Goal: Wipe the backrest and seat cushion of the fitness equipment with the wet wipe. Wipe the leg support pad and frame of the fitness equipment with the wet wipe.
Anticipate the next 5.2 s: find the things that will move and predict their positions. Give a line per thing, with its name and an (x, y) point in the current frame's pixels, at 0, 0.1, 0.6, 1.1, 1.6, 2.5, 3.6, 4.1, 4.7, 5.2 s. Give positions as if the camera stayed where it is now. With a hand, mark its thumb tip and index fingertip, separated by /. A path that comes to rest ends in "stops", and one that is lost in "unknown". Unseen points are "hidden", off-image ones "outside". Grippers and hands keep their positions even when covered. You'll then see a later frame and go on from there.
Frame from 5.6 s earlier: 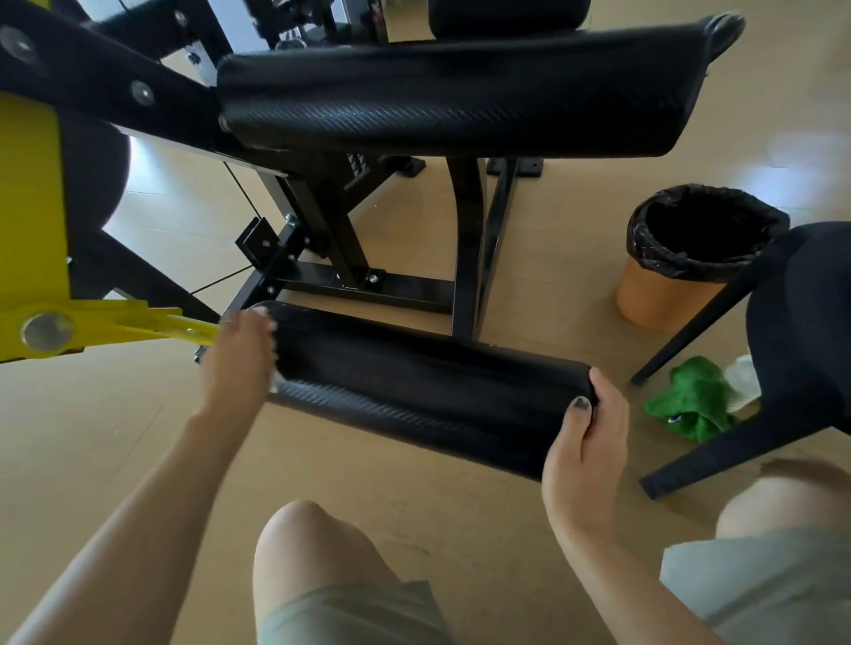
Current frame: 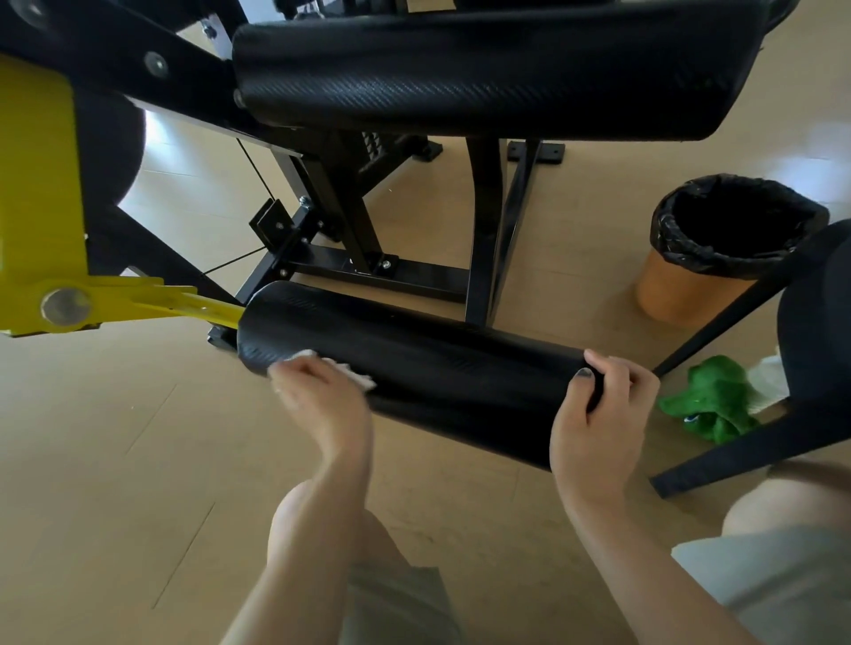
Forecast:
white wet wipe: (335, 368) (363, 362) (453, 334) (461, 332) (502, 327) (332, 338) (463, 386) outside hidden hidden
left hand: (299, 356)/(309, 356) (356, 354)/(365, 360) (447, 373)/(453, 353) (458, 365)/(460, 335) (491, 346)/(492, 324) (328, 330)/(326, 318) (459, 341)/(459, 340) outside unknown
right hand: (586, 376)/(586, 358) (586, 376)/(585, 359) (584, 402)/(586, 375) (621, 380)/(618, 357) (606, 411)/(608, 374) (600, 380)/(603, 356) (596, 362)/(576, 361) outside unknown

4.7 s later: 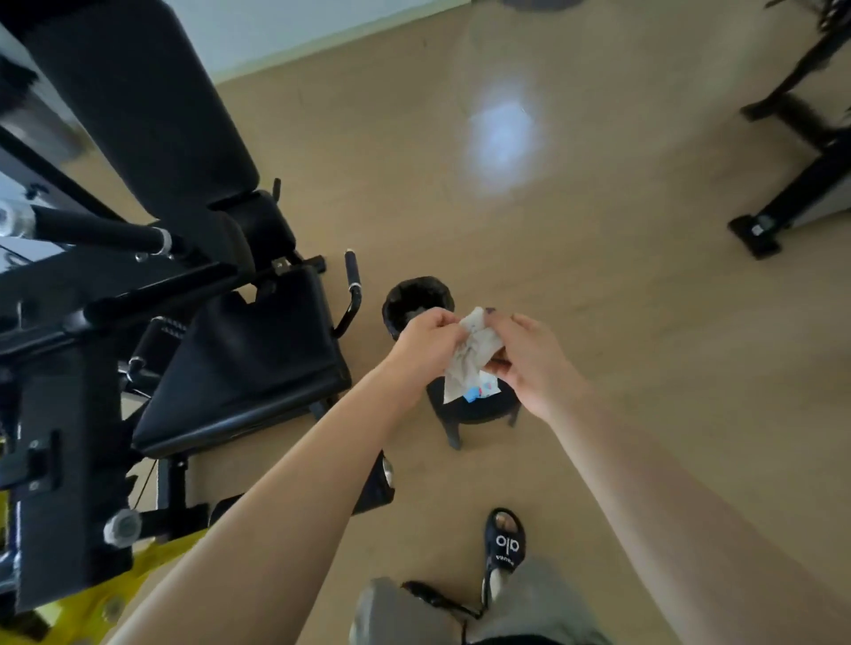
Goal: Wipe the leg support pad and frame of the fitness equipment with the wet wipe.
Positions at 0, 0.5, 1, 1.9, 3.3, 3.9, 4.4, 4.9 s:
white wet wipe: (471, 354) (551, 301) (774, 224) outside outside outside outside outside
left hand: (458, 332)/(468, 332) (557, 281)/(542, 281) (792, 213)/(780, 204) outside outside outside outside outside
right hand: (483, 315)/(477, 325) (558, 285)/(550, 285) (793, 198)/(775, 217) outside outside outside outside outside

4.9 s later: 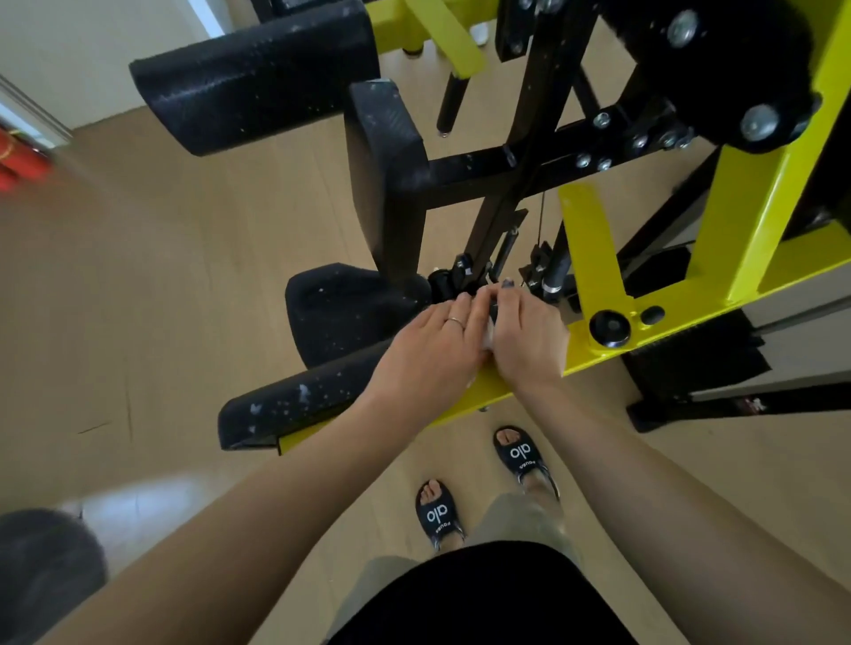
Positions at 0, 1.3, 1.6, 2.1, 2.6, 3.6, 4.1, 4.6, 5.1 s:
white wet wipe: (488, 336) (361, 387) (290, 417) (334, 396) (240, 416) (257, 441) (265, 451) (258, 439) (174, 446)
left hand: (479, 351)/(485, 287) (368, 395)/(359, 326) (271, 447)/(276, 377) (333, 405)/(324, 339) (212, 393)/(250, 367) unknown
right hand: (510, 285)/(488, 303) (521, 283)/(508, 274) (489, 313)/(515, 285) (490, 319)/(507, 289) stops

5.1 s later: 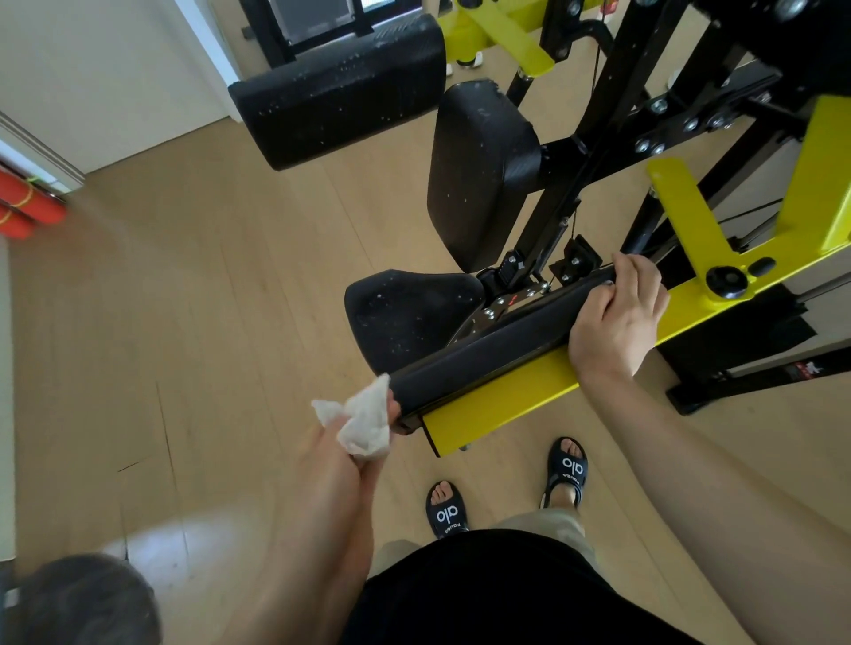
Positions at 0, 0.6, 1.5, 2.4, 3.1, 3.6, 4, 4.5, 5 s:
white wet wipe: (359, 419) (439, 379) (539, 330) (546, 371) (476, 406) (559, 359) (526, 327) (558, 319) (513, 338)
left hand: (352, 423)/(366, 397) (544, 289)/(535, 277) (502, 376)/(539, 335) (496, 394)/(517, 374) (423, 432)/(440, 419) (506, 367)/(527, 356) (493, 297)/(513, 284) (551, 319)/(538, 313) (504, 336)/(513, 312)
right hand: (613, 284)/(618, 258) (617, 281)/(619, 260) (665, 297)/(695, 276) (657, 379)/(692, 370) (630, 348)/(662, 336) (659, 340)/(685, 325) (636, 305)/(665, 290) (632, 300)/(665, 283) (621, 294)/(664, 286)

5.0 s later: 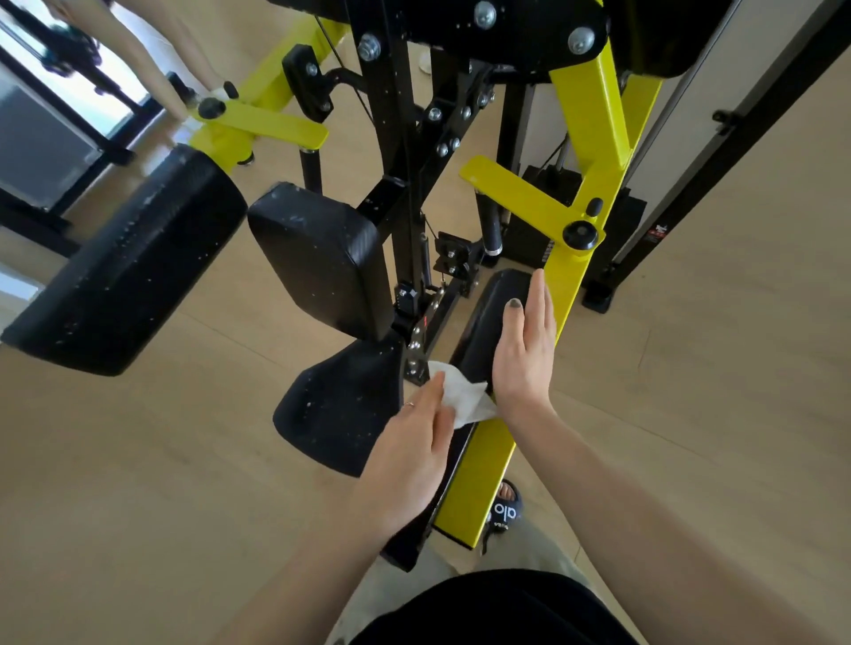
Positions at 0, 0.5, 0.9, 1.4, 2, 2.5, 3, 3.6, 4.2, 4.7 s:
white wet wipe: (460, 395) (451, 362) (482, 293) (495, 268) (459, 328) hidden hidden (443, 378) (475, 308) (466, 220)
left hand: (452, 402)/(444, 369) (448, 369)/(473, 367) (471, 301)/(492, 319) (493, 267)/(512, 285) (462, 335)/(485, 350) (450, 389)/(462, 415) (401, 488)/(416, 495) (441, 387)/(457, 363) (475, 306)/(496, 314) (459, 216)/(474, 214)
right hand: (517, 302)/(543, 271) (515, 296)/(544, 268) (515, 297)/(546, 265) (514, 296)/(545, 263) (512, 296)/(547, 264) (509, 297)/(546, 265) (509, 299)/(545, 266) (508, 299)/(544, 265) (509, 299)/(543, 263) (511, 155)/(507, 164)

